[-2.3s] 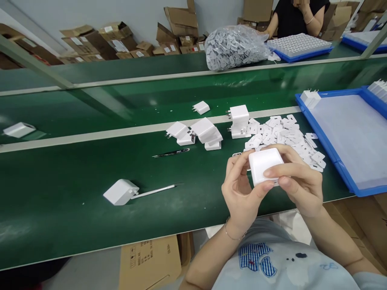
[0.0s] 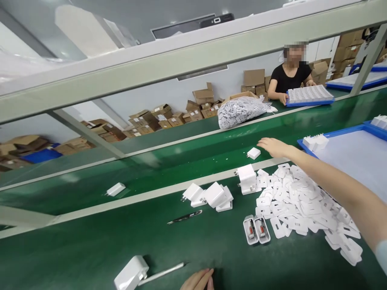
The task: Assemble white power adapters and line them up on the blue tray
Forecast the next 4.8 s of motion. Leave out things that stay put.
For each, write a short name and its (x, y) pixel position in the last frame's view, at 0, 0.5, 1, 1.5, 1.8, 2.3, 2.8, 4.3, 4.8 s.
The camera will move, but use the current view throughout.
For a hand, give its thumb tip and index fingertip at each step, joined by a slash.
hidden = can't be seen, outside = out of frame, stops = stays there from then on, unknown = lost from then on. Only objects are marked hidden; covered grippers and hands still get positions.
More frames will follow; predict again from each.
white power adapter: (254, 153) (260, 165) outside outside outside outside outside (307, 286) (331, 140)
white USB cover plate: hidden hidden hidden (292, 233) (267, 276) (266, 272) (274, 287) hidden hidden
right hand: (271, 149)/(261, 145) (266, 168)/(257, 153) (304, 196)/(291, 187) (302, 244)/(279, 225) outside/(259, 285) outside/(260, 277) outside/(263, 254) (310, 263)/(291, 231) (330, 129)/(328, 129)

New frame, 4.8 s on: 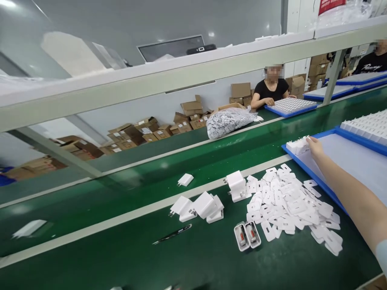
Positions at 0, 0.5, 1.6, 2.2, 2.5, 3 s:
white power adapter: (306, 143) (299, 145) (285, 185) stops
white power adapter: (235, 180) (235, 180) (225, 272) (233, 283) (245, 273) (250, 261)
white USB cover plate: hidden hidden (262, 170) (240, 278) (251, 270) (263, 271)
right hand: (306, 134)/(305, 134) (298, 142)/(301, 153) (261, 171)/(261, 170) (243, 271)/(221, 269) (249, 263)/(235, 237) (264, 253)/(241, 233)

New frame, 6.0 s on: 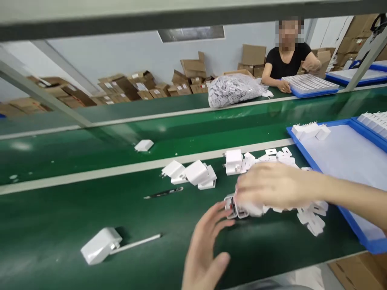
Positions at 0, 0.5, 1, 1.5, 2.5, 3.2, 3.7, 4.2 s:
white power adapter: (248, 205) (236, 263) (227, 259) (230, 256) (239, 276) (230, 235) (224, 248) (222, 243)
white USB cover plate: hidden hidden (273, 168) (241, 253) (252, 262) (238, 246) (236, 258) (235, 255)
left hand: (239, 254)/(231, 211) (265, 268)/(245, 221) (255, 277)/(235, 225) (256, 274)/(232, 222) (263, 289)/(259, 284) (237, 249)/(228, 208) (230, 258)/(220, 222) (231, 260)/(218, 217)
right hand: (256, 198)/(235, 196) (289, 155)/(281, 151) (276, 168)/(269, 170) (242, 241)/(227, 251) (242, 247)/(223, 228) (237, 239)/(221, 225) (243, 251)/(218, 236) (244, 250)/(220, 248)

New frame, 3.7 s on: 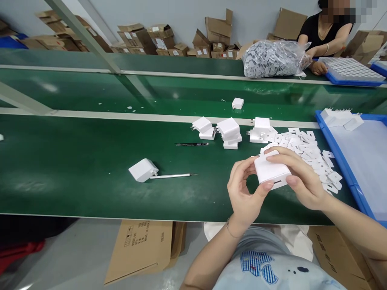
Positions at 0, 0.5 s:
right hand: (282, 179)/(266, 162) (285, 178)/(268, 169)

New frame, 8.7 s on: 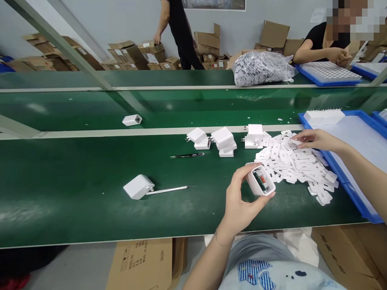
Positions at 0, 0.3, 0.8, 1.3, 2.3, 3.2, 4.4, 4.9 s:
white power adapter: (261, 180) (266, 179) (267, 187) (263, 202) (269, 195) (279, 189) (352, 118) (343, 117)
white USB cover plate: (295, 143) (300, 142) (272, 186) (264, 202) (271, 201) (281, 204) hidden hidden
left hand: (272, 193)/(258, 167) (274, 187)/(266, 168) (270, 190)/(262, 187) (273, 202)/(265, 201) (238, 172)/(258, 170) (279, 208)/(269, 175) unknown
right hand: (295, 146)/(292, 140) (294, 144)/(294, 140) (266, 194)/(265, 180) (273, 206)/(260, 185) (275, 203)/(269, 176) (291, 203)/(275, 196) (348, 113)/(350, 112) (338, 122)/(338, 118)

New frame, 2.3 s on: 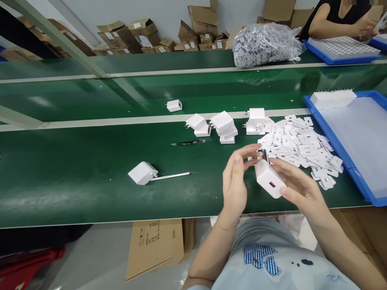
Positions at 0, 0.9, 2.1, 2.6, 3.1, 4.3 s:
white power adapter: (270, 179) (281, 171) (364, 99) (353, 99) (356, 94) (356, 94)
white power adapter: (174, 106) (174, 106) (174, 106) (174, 106) (259, 51) (260, 179)
white USB cover plate: (273, 184) (283, 186) hidden hidden hidden hidden
left hand: (237, 155)/(259, 153) (281, 190)/(271, 158) unknown
right hand: (276, 186)/(271, 160) (293, 186)/(277, 178) (360, 93)/(363, 92) (347, 105)/(348, 100) (303, 115)/(296, 114) (268, 174)/(266, 174)

